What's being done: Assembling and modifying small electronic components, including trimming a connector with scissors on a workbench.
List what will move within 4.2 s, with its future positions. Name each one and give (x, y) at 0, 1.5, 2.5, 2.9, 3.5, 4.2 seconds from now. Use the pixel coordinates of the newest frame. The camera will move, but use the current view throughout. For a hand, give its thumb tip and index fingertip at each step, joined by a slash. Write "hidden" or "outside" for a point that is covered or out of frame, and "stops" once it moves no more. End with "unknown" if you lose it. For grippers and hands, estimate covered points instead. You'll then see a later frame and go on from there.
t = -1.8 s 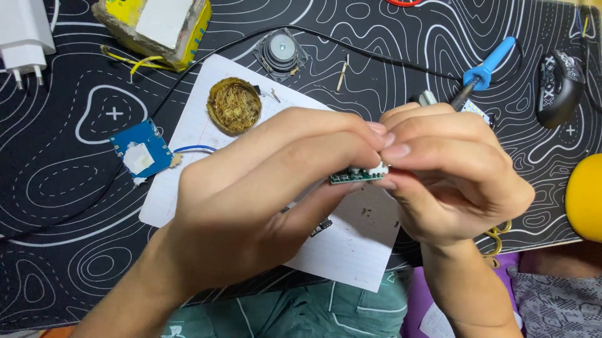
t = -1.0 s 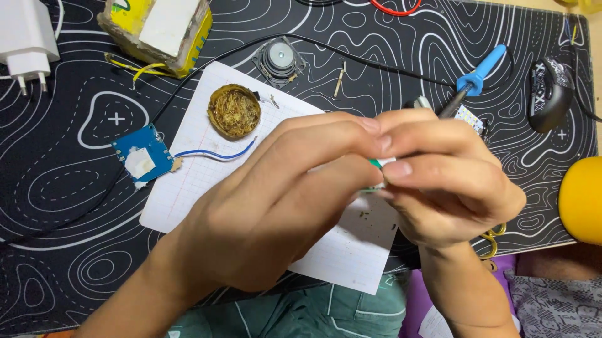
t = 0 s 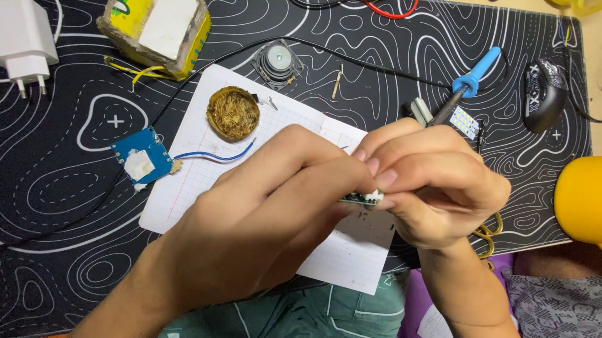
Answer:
green circuit board with black knob: (357, 198) (356, 178) (304, 156) hidden hidden (305, 174)
small white connector: (374, 195) (373, 191) hidden hidden hidden (313, 165)
gold-handled scissors: (487, 235) (487, 235) (455, 210) (453, 209) (494, 169) (429, 141)
left hand: (333, 196)/(374, 171) (358, 211)/(363, 132) (330, 166)/(325, 139) (386, 214)/(373, 214) (342, 165)/(330, 156) (302, 172)/(296, 167)
right hand: (389, 193)/(385, 177) (392, 195)/(398, 181) (495, 239)/(502, 223) (528, 224)/(534, 199) (470, 159)/(431, 155) (389, 109)/(396, 136)

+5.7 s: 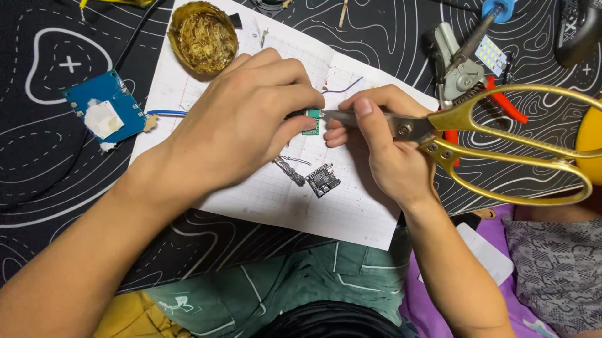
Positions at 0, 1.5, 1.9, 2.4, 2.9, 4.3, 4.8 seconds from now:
gold-handled scissors: (442, 137) (442, 145) (432, 157) (422, 165) (415, 174) (407, 183) (406, 183)
left hand: (313, 126)/(318, 109) (308, 111)/(300, 115) (310, 112)/(303, 114) (310, 109)/(300, 114) (304, 100)/(293, 115) stops
right hand: (361, 100)/(346, 113) (360, 108)/(345, 114) (358, 114)/(343, 112) (351, 116)/(340, 115) (351, 120)/(338, 117) (352, 124)/(338, 119) (352, 125)/(338, 120)

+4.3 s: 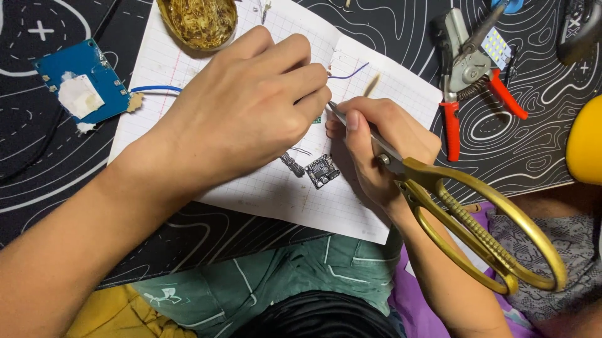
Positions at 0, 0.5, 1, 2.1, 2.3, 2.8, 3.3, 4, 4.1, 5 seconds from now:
green circuit board with black knob: (317, 120) (318, 120) (319, 119) (318, 119) (319, 119) (318, 119) (319, 120) (318, 118) (314, 108) (345, 105)
gold-handled scissors: (412, 178) (411, 179) (408, 183) (407, 182) (406, 184) (407, 180) (411, 176) (416, 172) (433, 163) (450, 155)
left hand: (309, 85)/(297, 103) (311, 86)/(298, 101) (309, 87)/(296, 104) (311, 86)/(297, 103) (309, 86)/(297, 104) (308, 86)/(295, 106) (306, 83)/(294, 109) (312, 93)/(299, 106) (315, 115)/(311, 100) (354, 108)/(371, 81)
right hand: (359, 115)/(342, 109) (358, 116)/(341, 110) (357, 115)/(340, 113) (356, 115)/(340, 110) (355, 117)/(340, 111) (353, 114)/(339, 110) (355, 114)/(339, 111) (354, 113)/(339, 111) (356, 110)/(339, 110) (380, 115)/(378, 96)

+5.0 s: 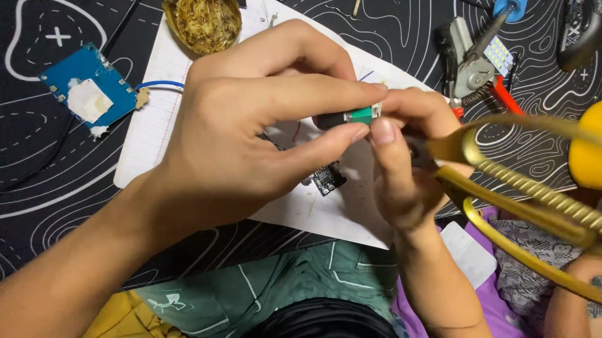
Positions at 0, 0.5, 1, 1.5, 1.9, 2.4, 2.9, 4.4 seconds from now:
green circuit board with black knob: (356, 116) (364, 136) (365, 139) (365, 139) (363, 141) hidden hidden hidden
gold-handled scissors: (456, 164) (444, 179) (433, 191) (436, 191) (435, 192) (435, 197) (429, 198) (426, 203)
left hand: (364, 119)/(381, 94) (354, 135)/(374, 123) (351, 131)/(384, 129) (353, 134)/(381, 131) (349, 135)/(380, 134) (343, 134)/(374, 135) (343, 132)/(365, 133) (349, 133)/(369, 132)
right hand: (387, 125)/(384, 106) (380, 131)/(371, 123) (376, 132)/(370, 134) (377, 135)/(369, 132) (375, 138)/(368, 135) (373, 140)/(364, 137) (366, 134)/(360, 130) (366, 135)/(359, 138)

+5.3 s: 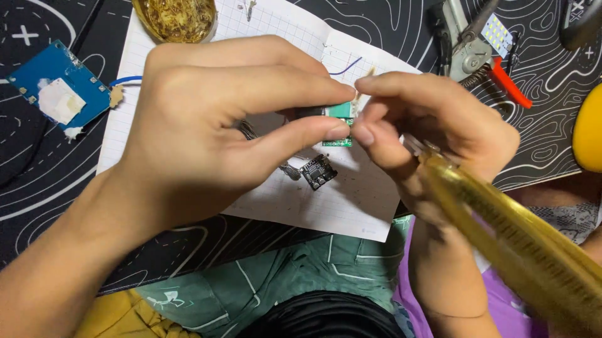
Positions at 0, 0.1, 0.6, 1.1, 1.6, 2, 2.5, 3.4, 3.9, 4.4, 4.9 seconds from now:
green circuit board with black knob: (338, 118) (338, 120) (337, 124) (322, 125) (287, 125) stops
small white connector: (356, 109) (358, 107) (362, 112) (390, 113) (375, 142) (366, 140) (351, 113) outside outside (286, 50) (352, 31)
gold-handled scissors: (447, 183) (445, 179) (437, 192) (493, 117) (476, 136) (478, 171) (514, 165) (423, 150) (469, 154) stops
left hand: (350, 121)/(352, 106) (349, 122)/(354, 110) (346, 131)/(337, 116) (328, 142)/(332, 115) (345, 127)/(375, 129) (366, 157)/(377, 117) (346, 117)/(363, 102) outside unknown
right hand: (356, 116)/(368, 94) (355, 115)/(366, 91) (360, 105)/(366, 100) (404, 108)/(387, 105) (383, 138)/(376, 125) (373, 142)/(376, 125) (509, 185)/(509, 165) (433, 169)/(435, 135) (282, 165)/(332, 171) (508, 126)/(505, 132) (492, 161)/(495, 141)

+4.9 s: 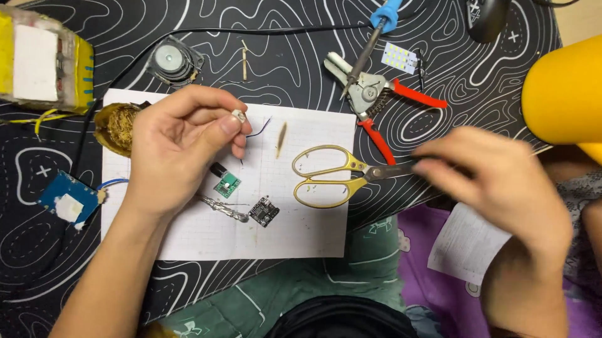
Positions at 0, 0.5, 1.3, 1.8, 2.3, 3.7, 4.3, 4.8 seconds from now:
small white connector: (239, 116) (223, 159) (193, 139) (232, 152) (217, 148) (202, 159) (211, 152) (216, 152)
gold-handled scissors: (357, 175) (357, 184) (269, 299) (318, 264) (340, 266) (205, 142) (187, 102) (188, 100)
left hand: (239, 124)/(242, 110) (221, 163)/(238, 155) (189, 147)/(202, 136) (231, 158)/(240, 152) (215, 156)/(228, 146) (199, 163)/(213, 149) (206, 158)/(220, 151) (211, 158)/(224, 151)
right hand: (418, 169)/(416, 152) (378, 200)/(381, 174) (312, 135)/(332, 165) (333, 282)/(324, 272) (361, 269)/(365, 250) (289, 154)/(317, 126) (273, 126)/(301, 109) (266, 126)/(291, 105)

